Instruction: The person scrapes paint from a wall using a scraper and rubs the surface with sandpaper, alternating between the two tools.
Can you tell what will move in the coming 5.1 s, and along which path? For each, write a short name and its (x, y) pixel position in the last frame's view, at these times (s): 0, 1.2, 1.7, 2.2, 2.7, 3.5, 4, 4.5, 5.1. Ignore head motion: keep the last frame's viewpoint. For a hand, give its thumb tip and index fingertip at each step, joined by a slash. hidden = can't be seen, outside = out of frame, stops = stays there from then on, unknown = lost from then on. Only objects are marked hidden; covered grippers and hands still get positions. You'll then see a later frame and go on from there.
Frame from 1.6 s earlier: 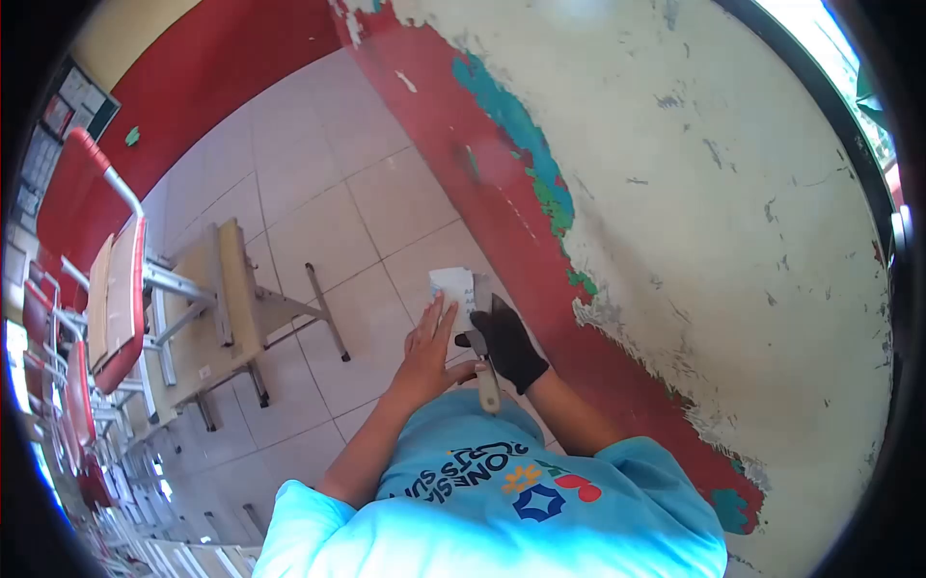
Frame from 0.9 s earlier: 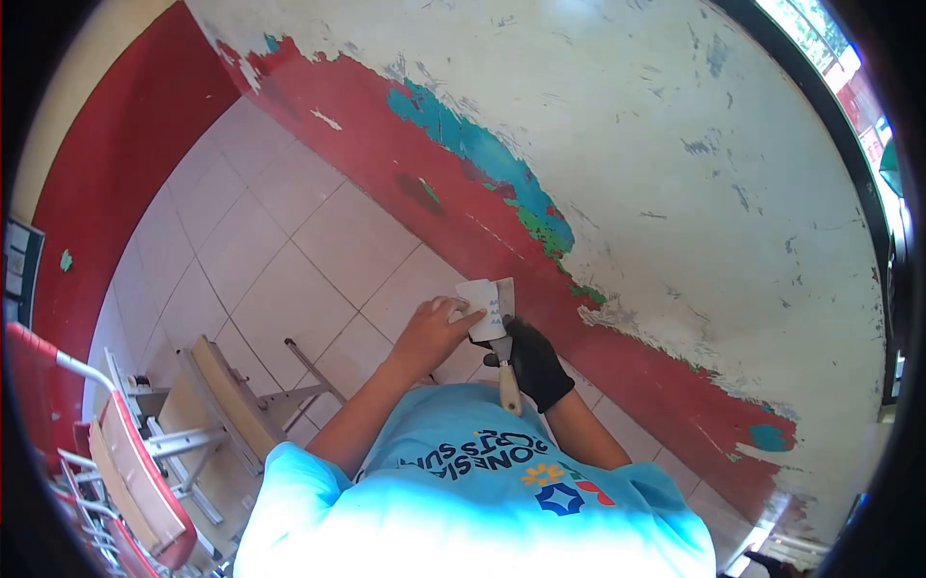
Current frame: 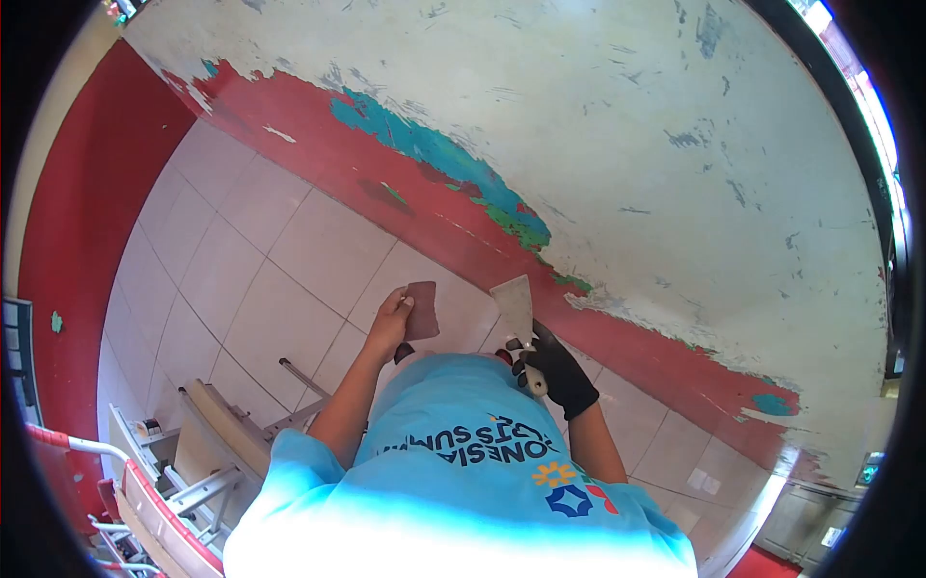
metal paint scraper with cream handle: (521, 329) (433, 151) (437, 138) (428, 138) (430, 140) (416, 139) stops
piece of reddish-brown sandpaper: (421, 311) (425, 178) (434, 163) (428, 161) (424, 160) (415, 163) stops
left hand: (409, 300)/(416, 291) (408, 140)/(445, 146) (414, 124)/(456, 130) (405, 127)/(444, 127) (407, 127)/(445, 127) (401, 128)/(431, 125) (404, 127)/(413, 140) (403, 125)/(436, 126) (402, 126)/(431, 132)
right hand: (527, 355)/(522, 325) (428, 183)/(441, 159) (437, 164)/(448, 146) (425, 161)/(438, 149) (428, 173)/(441, 156) (408, 169)/(424, 151) (409, 179)/(425, 155) (420, 168)/(434, 158) (417, 170)/(427, 159)

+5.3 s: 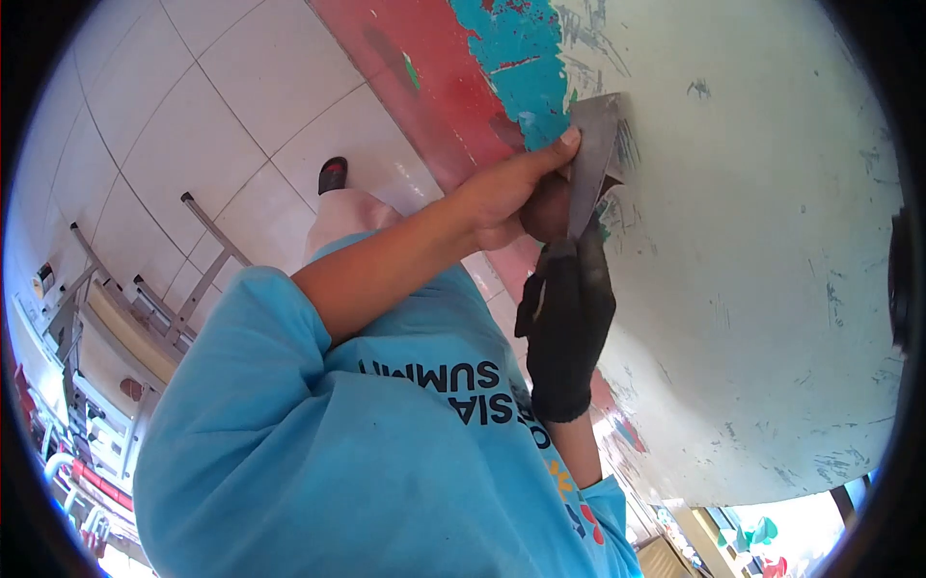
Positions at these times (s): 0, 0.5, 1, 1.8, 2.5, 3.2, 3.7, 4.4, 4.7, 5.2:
metal paint scraper with cream handle: (584, 191) (582, 177) (582, 175) (584, 204) (579, 196) (582, 192) (569, 202) (565, 346) (585, 369) (482, 343)
piece of reddish-brown sandpaper: (550, 208) (547, 196) (546, 195) (546, 213) (538, 203) (540, 200) (533, 202) (528, 323) (543, 331) hidden
left hand: (572, 125)/(605, 174) (567, 115)/(602, 160) (571, 120)/(597, 156) (579, 134)/(598, 177) (569, 125)/(587, 165) (571, 127)/(579, 160) (573, 136)/(582, 175) (564, 281)/(554, 300) (553, 325)/(555, 317) (415, 293)/(397, 288)
right hand: (549, 252)/(566, 207) (563, 252)/(561, 224) (562, 250)/(558, 214) (571, 246)/(550, 242) (566, 242)/(544, 243) (568, 241)/(538, 246) (548, 256)/(550, 217) (544, 383)/(552, 352) (569, 400)/(561, 379) (479, 355)/(480, 351)

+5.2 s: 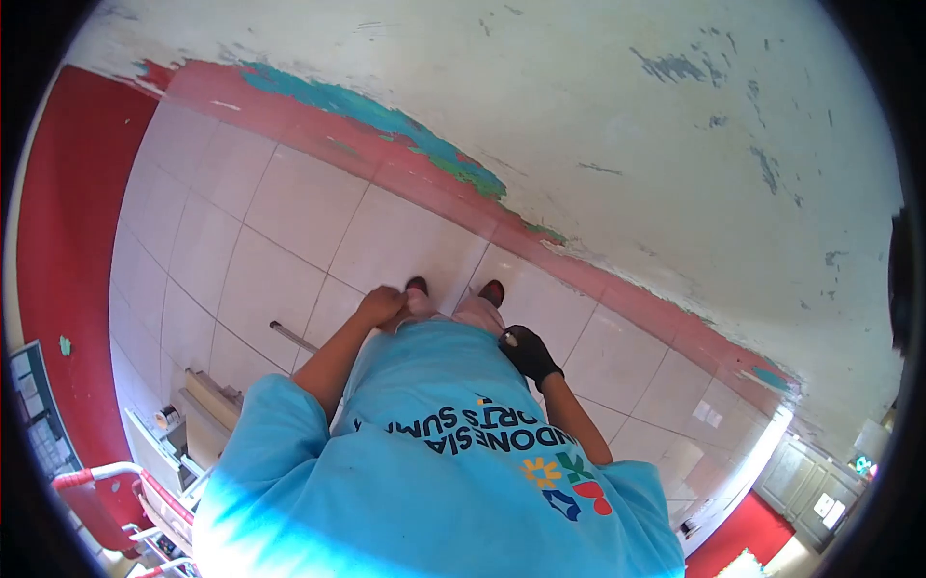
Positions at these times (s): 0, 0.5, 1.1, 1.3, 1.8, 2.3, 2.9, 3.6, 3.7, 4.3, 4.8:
metal paint scraper with cream handle: (502, 327) (493, 345) (538, 373) (544, 326) (556, 272) (561, 265) stops
left hand: (408, 299)/(399, 304) (383, 345)/(380, 344) (428, 401)/(420, 401) (465, 364)/(461, 364) (548, 259)/(543, 268) (553, 255)/(543, 262) stops
right hand: (501, 341)/(506, 338) (492, 382)/(494, 374) (533, 404)/(532, 398) (539, 350)/(536, 346) (543, 290)/(541, 281) (545, 286)/(559, 270) (537, 284)/(551, 273) stops

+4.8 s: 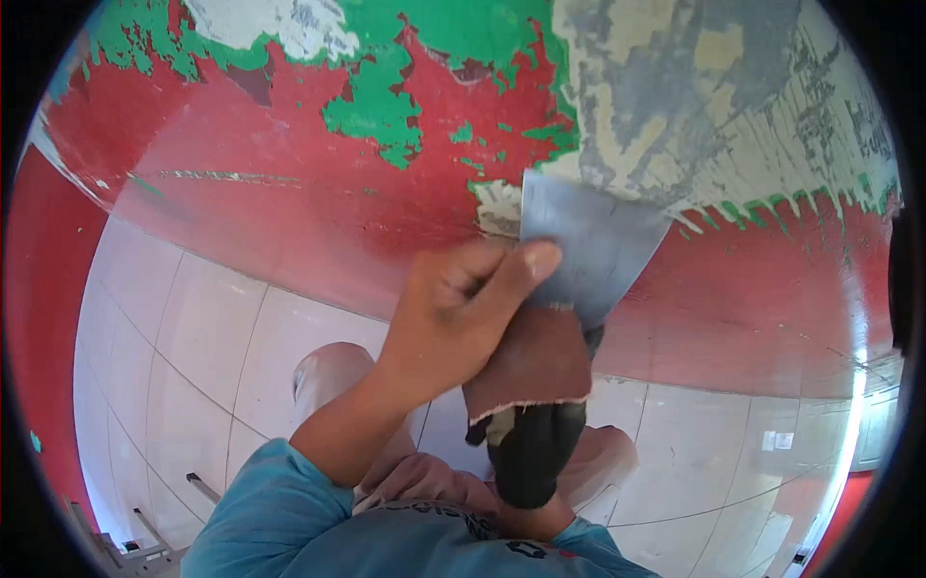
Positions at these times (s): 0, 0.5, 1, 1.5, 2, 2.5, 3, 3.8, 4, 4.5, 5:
metal paint scraper with cream handle: (590, 277) (598, 285) (603, 273) (613, 259) (625, 280) (627, 287) (616, 274) (625, 250) (632, 261) (639, 261) (627, 254)
piece of reddish-brown sandpaper: (531, 361) (541, 366) (548, 360) (567, 352) (576, 372) (586, 382) (580, 367) (599, 354) (599, 361) (609, 371) (596, 364)
left hand: (541, 251)/(507, 305) (551, 258)/(517, 311) (551, 241)/(526, 306) (568, 219)/(543, 288) (585, 246)/(569, 312) (585, 241)/(571, 314) (571, 232)/(574, 264) (595, 204)/(578, 287) (577, 202)/(570, 277) (580, 204)/(585, 277) (571, 193)/(564, 287)
right hand: (536, 379)/(536, 348) (544, 396)/(533, 358) (526, 399)/(536, 362) (509, 405)/(535, 359) (522, 406)/(537, 371) (542, 426)/(546, 395) (556, 404)/(601, 333) (580, 397)/(575, 387) (576, 401)/(607, 335) (591, 421)/(618, 339) (573, 406)/(600, 331)

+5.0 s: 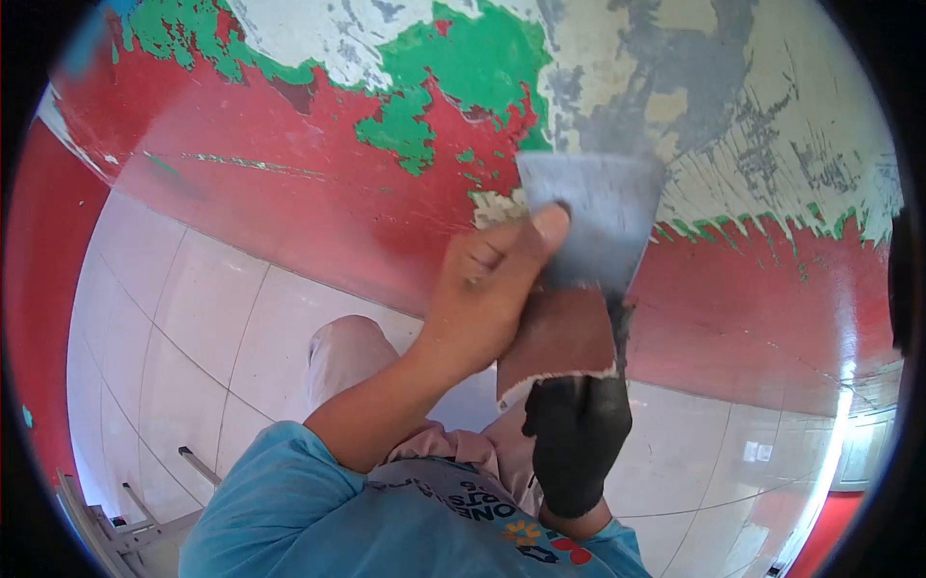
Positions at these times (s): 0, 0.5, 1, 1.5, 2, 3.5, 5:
metal paint scraper with cream handle: (593, 254) (588, 238) (592, 200) (577, 249) (567, 295) (568, 264) (553, 281)
piece of reddish-brown sandpaper: (558, 338) (547, 322) (550, 297) (529, 320) (509, 354) (527, 323) (514, 332)
left hand: (546, 205)/(538, 276) (536, 204)/(534, 260) (549, 167)/(525, 250) (530, 212)/(511, 269) (512, 253)/(516, 289) (518, 228)/(512, 277) (504, 243)/(508, 274)
right hand: (544, 378)/(572, 318) (528, 380)/(576, 309) (531, 358)/(585, 287) (521, 362)/(574, 301) (533, 394)/(580, 331) (541, 364)/(519, 344) (535, 353)/(511, 354)

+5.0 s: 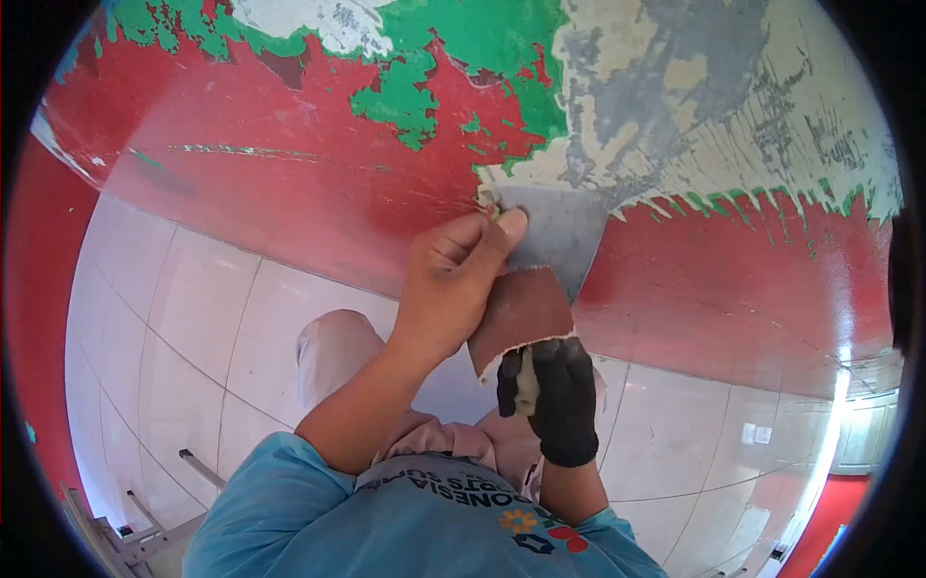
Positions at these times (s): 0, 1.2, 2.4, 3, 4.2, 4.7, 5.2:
metal paint scraper with cream handle: (561, 260) (571, 284) (571, 262) (564, 253) (560, 244) (560, 236) (571, 231)
piece of reddish-brown sandpaper: (522, 315) (508, 344) (532, 329) (524, 317) (537, 316) (533, 304) (551, 310)
left hand: (509, 221)/(514, 254) (518, 239)/(534, 260) (516, 218)/(519, 266) (505, 211)/(509, 260) (496, 202)/(516, 239) (494, 195)/(510, 239) (494, 203)/(522, 202)
right hand: (544, 337)/(518, 338) (531, 368)/(539, 336) (556, 348)/(531, 326) (552, 347)/(522, 330) (547, 348)/(532, 314) (527, 348)/(538, 299) (560, 362)/(573, 328)

